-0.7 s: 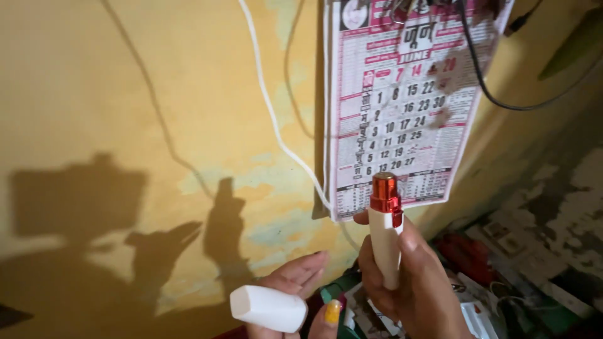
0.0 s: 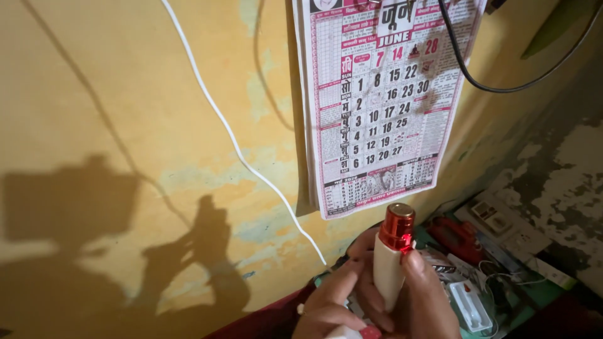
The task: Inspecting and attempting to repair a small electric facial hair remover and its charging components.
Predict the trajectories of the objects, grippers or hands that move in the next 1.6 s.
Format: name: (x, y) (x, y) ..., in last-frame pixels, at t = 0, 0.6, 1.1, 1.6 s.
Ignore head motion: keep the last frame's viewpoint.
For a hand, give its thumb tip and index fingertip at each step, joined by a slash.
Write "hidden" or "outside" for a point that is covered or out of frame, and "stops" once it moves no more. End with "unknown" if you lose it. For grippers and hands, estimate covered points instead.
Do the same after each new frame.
left hand: (357, 315)/(336, 281) (366, 314)/(354, 291) (361, 299)/(368, 269) (356, 299)/(357, 267)
right hand: (415, 248)/(359, 252) (421, 250)/(372, 269) (415, 255)/(357, 252) (418, 260)/(371, 271)

